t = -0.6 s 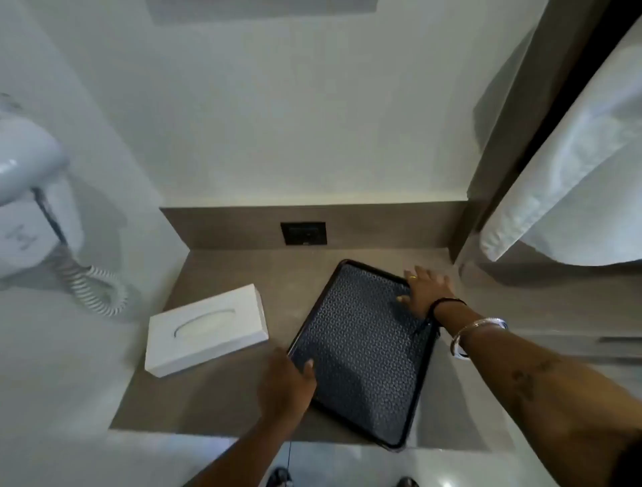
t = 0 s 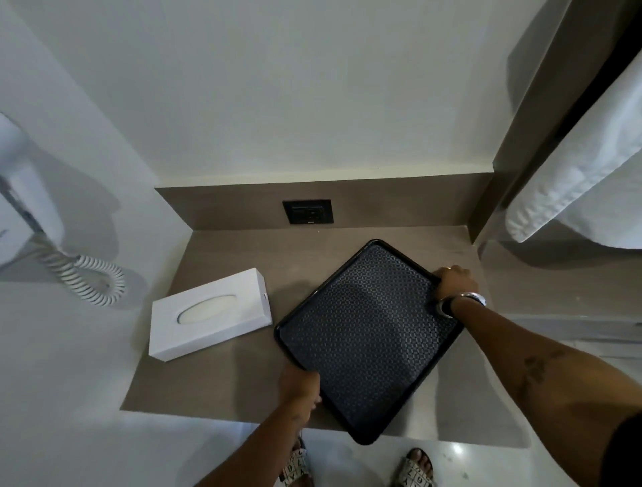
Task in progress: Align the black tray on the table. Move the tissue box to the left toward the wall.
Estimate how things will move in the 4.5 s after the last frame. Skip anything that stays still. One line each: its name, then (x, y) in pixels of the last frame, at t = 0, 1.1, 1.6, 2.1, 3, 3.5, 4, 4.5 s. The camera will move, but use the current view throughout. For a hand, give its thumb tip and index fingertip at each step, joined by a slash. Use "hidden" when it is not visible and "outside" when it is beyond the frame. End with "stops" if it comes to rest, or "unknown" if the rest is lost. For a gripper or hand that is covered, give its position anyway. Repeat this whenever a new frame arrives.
black textured tray: (368, 336) (367, 320) (371, 310) (370, 277) stops
white tissue box: (210, 312) (210, 312) (210, 312) (210, 312) (211, 310) (209, 306) (188, 269) (182, 268)
left hand: (312, 368)/(314, 381) (341, 365)/(323, 333) (351, 399)/(335, 359) (353, 353)/(337, 314) (226, 341)/(216, 278) (214, 336)/(200, 274) (216, 280)/(167, 261) (218, 308)/(188, 279)
right hand: (435, 293)/(436, 279) (403, 367)/(431, 340) (370, 394)/(396, 360) (372, 346)/(394, 313) (295, 395)/(300, 352) (291, 393)/(298, 350) (292, 390)/(297, 349) (295, 390)/(299, 350)

